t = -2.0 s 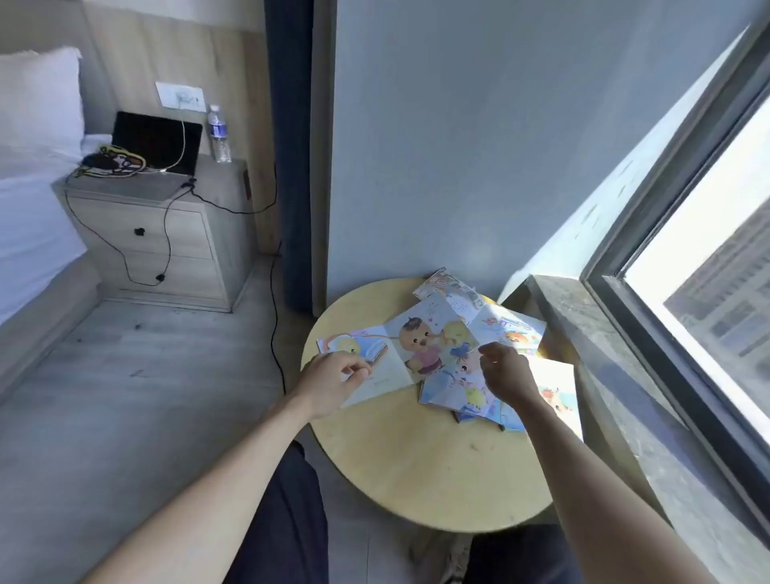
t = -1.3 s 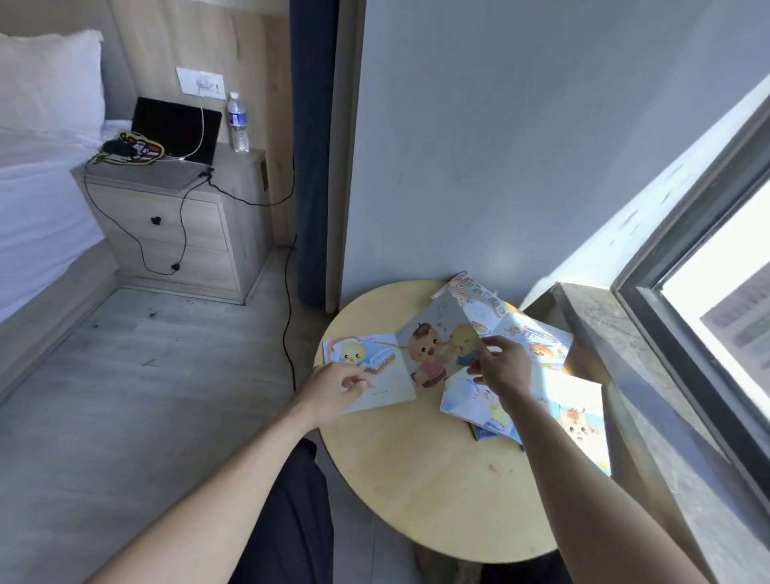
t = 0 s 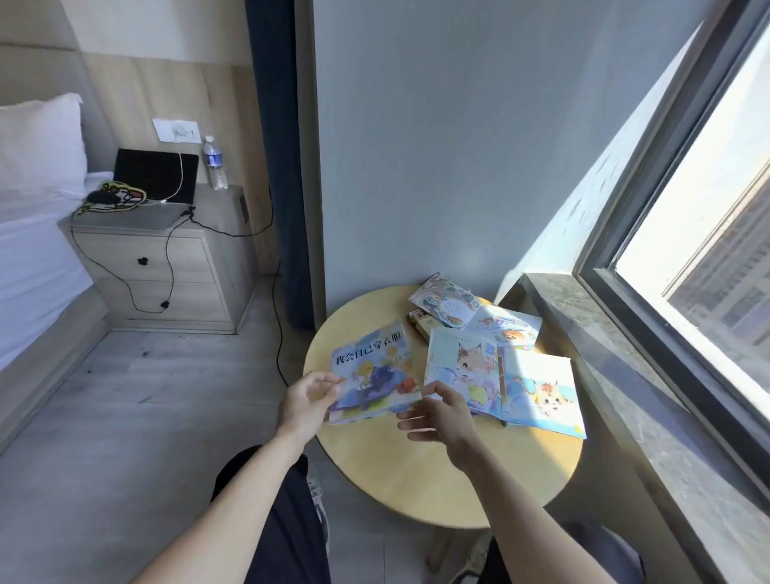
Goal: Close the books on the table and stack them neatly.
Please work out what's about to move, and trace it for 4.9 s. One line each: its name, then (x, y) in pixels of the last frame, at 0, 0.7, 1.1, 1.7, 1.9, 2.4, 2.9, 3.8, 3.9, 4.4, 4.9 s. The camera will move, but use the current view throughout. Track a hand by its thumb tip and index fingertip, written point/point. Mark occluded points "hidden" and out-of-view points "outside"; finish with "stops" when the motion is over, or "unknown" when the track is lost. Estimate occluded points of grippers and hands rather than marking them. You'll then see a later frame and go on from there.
picture book with blue cover: (374, 374) (360, 402) (370, 412) (370, 412) (370, 412) (370, 412) (370, 412) hidden hidden hidden hidden
purple cat picture book: (502, 383) (500, 378) (500, 376) (518, 354) (537, 324) (428, 285) (369, 347) (369, 410) (370, 414) (379, 380) (386, 378)
left hand: (338, 386)/(337, 382) (322, 412)/(328, 401) (324, 405)/(335, 403) (333, 410)/(341, 409) (350, 400)/(357, 401) (384, 341)/(395, 354) (339, 358)/(344, 366) (318, 418)/(328, 416) (318, 418)/(330, 411) (334, 385)/(338, 376) (338, 389)/(340, 390)
right hand: (421, 405)/(417, 399) (450, 402)/(459, 385) (458, 404)/(475, 387) (513, 376)/(524, 375) (552, 355)/(553, 359) (459, 311)/(453, 307) (409, 359)/(419, 352) (410, 410)/(410, 408) (413, 413)/(412, 415) (424, 385)/(426, 397) (434, 387)/(436, 406)

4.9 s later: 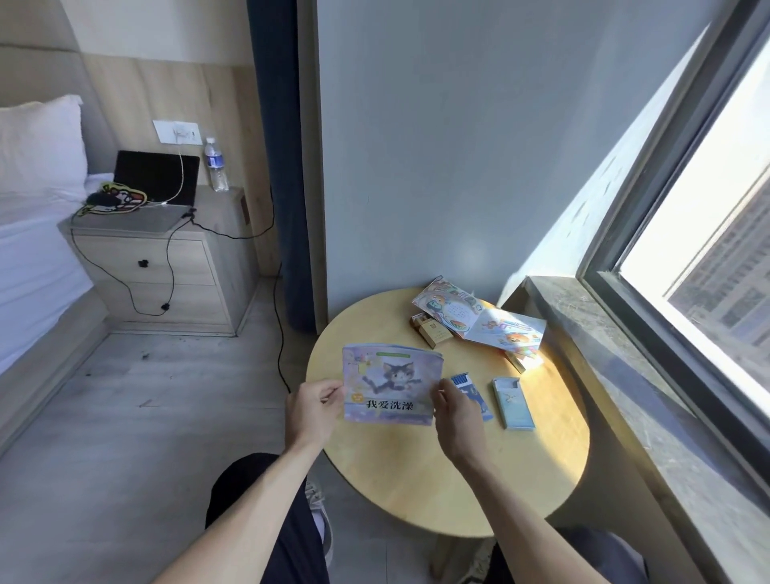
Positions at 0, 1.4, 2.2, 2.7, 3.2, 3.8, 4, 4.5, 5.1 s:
purple cat picture book: (391, 384) (385, 394) (387, 394) (382, 396) (384, 412) stops
orange hamster picture book: (476, 318) (476, 318) (476, 318) (476, 318) (476, 318) (479, 313) (479, 310) (452, 278) (389, 324)
left hand: (342, 394)/(344, 396) (337, 372)/(344, 351) (340, 370)/(343, 362) (337, 384)/(339, 387) (345, 370)/(349, 373) (376, 358)/(379, 365) (380, 355)/(383, 364) (388, 350)/(399, 343) (354, 341)/(359, 333)
right hand: (439, 393)/(442, 412) (431, 416)/(430, 422) (435, 417)/(430, 420) (427, 408)/(426, 418) (482, 358)/(477, 367) (526, 343)/(518, 349) (528, 338)/(526, 341) (517, 328)/(515, 318) (431, 353)/(419, 350)

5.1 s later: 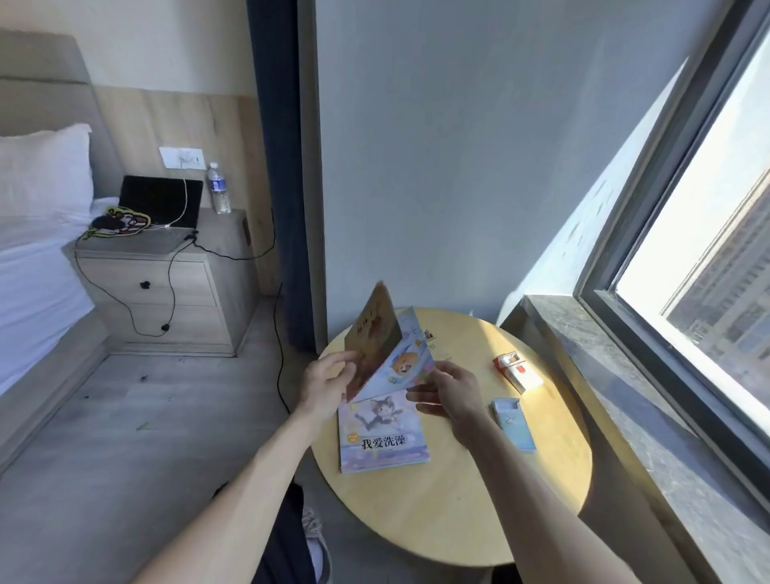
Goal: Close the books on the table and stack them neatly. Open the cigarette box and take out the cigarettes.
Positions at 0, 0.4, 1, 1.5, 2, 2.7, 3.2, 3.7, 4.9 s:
orange hamster picture book: (387, 346) (380, 405) (381, 425) (383, 426) (385, 392) (383, 401) (384, 428) stops
dark blue cigarette box: (472, 418) (472, 418) (472, 418) (472, 418) (472, 418) (472, 418) (472, 418) (459, 411) (409, 393)
left hand: (353, 363)/(358, 355) (348, 418)/(338, 383) (345, 432)/(338, 420) (340, 433)/(341, 422) (344, 398)/(343, 388) (331, 411)/(340, 410) (332, 409)/(332, 411) (365, 410)/(366, 412) (392, 378)/(395, 371)
right hand: (430, 375)/(418, 371) (424, 409)/(420, 422) (416, 435)/(431, 436) (414, 434)/(425, 424) (427, 391)/(428, 400) (426, 415)/(427, 426) (426, 410)/(430, 410) (458, 429)/(469, 419) (405, 418)/(411, 397)

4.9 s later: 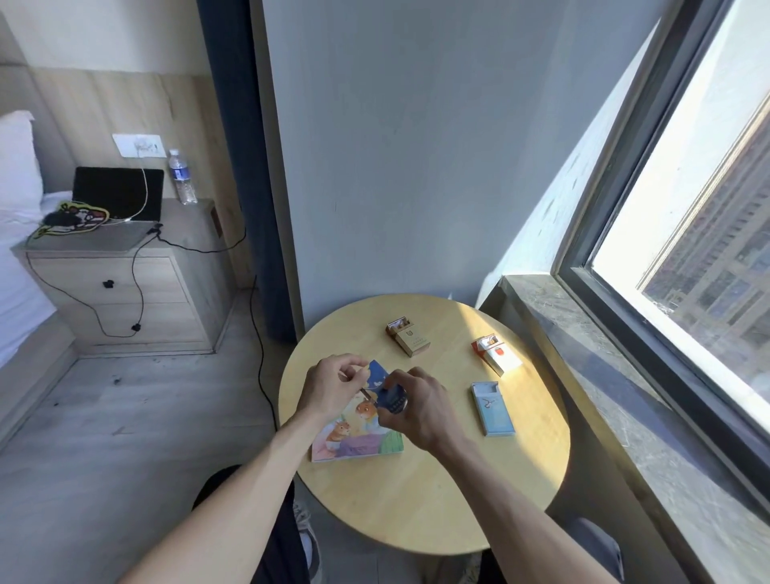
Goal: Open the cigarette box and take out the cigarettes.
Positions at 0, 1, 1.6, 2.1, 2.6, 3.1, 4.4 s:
dark blue cigarette box: (383, 385) (431, 392) stops
light blue cigarette box: (492, 408) (484, 400) (384, 372) (384, 372) (413, 381) (466, 395) (466, 395)
red and white cigarette box: (497, 354) (497, 354) (497, 354) (497, 354) (497, 354) (497, 354) (405, 350)
left hand: (364, 371)/(368, 363) (374, 395)/(376, 402) (363, 355)/(361, 356) (366, 358)/(366, 360) (377, 362)/(380, 358) (391, 370)/(396, 374) (380, 334)/(382, 336)
right hand: (378, 411)/(384, 389) (473, 418)/(493, 404) (391, 403)/(393, 371) (383, 400)/(388, 370) (411, 405)/(418, 384) (467, 388)/(480, 388) (414, 370)/(418, 351)

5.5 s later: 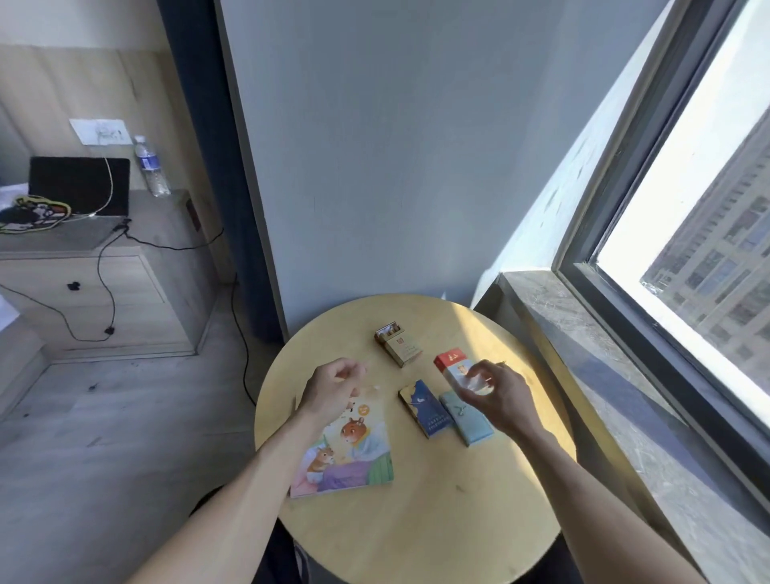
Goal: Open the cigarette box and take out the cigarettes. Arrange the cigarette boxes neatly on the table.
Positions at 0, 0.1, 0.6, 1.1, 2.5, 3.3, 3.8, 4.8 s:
orange hamster picture book: (345, 443) (345, 443) (345, 443) (345, 443) (345, 443) (354, 442) (348, 385) (356, 338)
red and white cigarette box: (462, 371) (483, 373) (488, 381) stops
tan and red cigarette box: (398, 344) (398, 344) (395, 340) (369, 338) (437, 349) stops
left hand: (362, 365)/(365, 371) (359, 365)/(363, 372) (348, 365)/(356, 372) (327, 351)/(333, 352) (295, 399)/(296, 399) (311, 441)/(304, 434) (298, 392)/(301, 388) (320, 338)/(324, 336)
right hand: (454, 390)/(467, 380) (475, 391)/(488, 381) (408, 359)/(417, 350) (381, 360)/(390, 352) (424, 368)/(438, 369) (408, 437)/(404, 444) (393, 391)/(386, 393) (390, 334)/(390, 337)

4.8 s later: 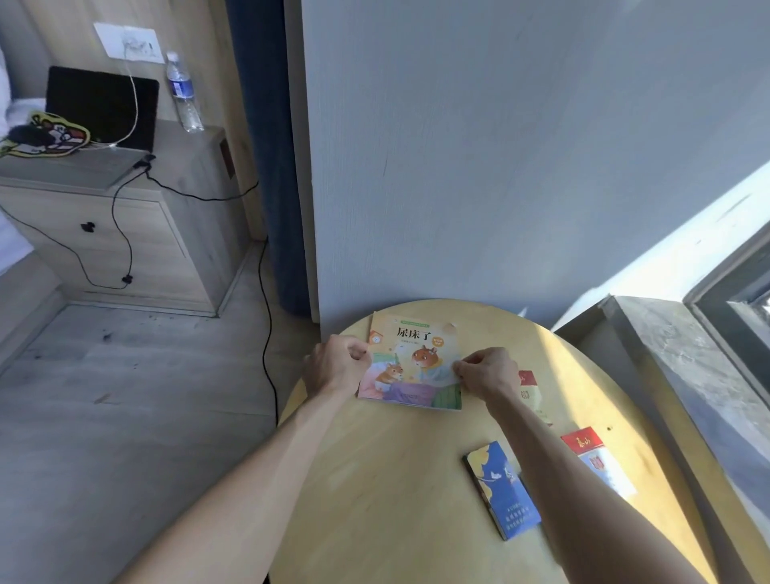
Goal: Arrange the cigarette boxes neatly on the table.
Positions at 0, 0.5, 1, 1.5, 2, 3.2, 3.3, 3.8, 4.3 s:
dark blue cigarette box: (503, 489) (503, 489) (503, 489) (503, 489) (503, 489) (503, 489) (516, 497) (447, 524) (500, 561)
light blue cigarette box: (560, 513) (560, 513) (560, 513) (560, 513) (560, 513) (560, 513) (562, 519) (516, 553) hidden
left hand: (365, 356)/(370, 353) (381, 356)/(378, 320) (369, 353)/(378, 326) (393, 401)/(377, 331) (395, 401)/(378, 330) (500, 499)/(485, 450) (535, 551)/(508, 478) outside/(446, 516) outside/(510, 539)
right hand: (458, 364)/(459, 370) (457, 363)/(457, 370) (456, 362)/(457, 370) (447, 373)/(440, 345) (435, 389)/(441, 339) (572, 489)/(560, 449) (568, 520)/(555, 462) (519, 571)/(520, 513) (543, 563)/(534, 520)

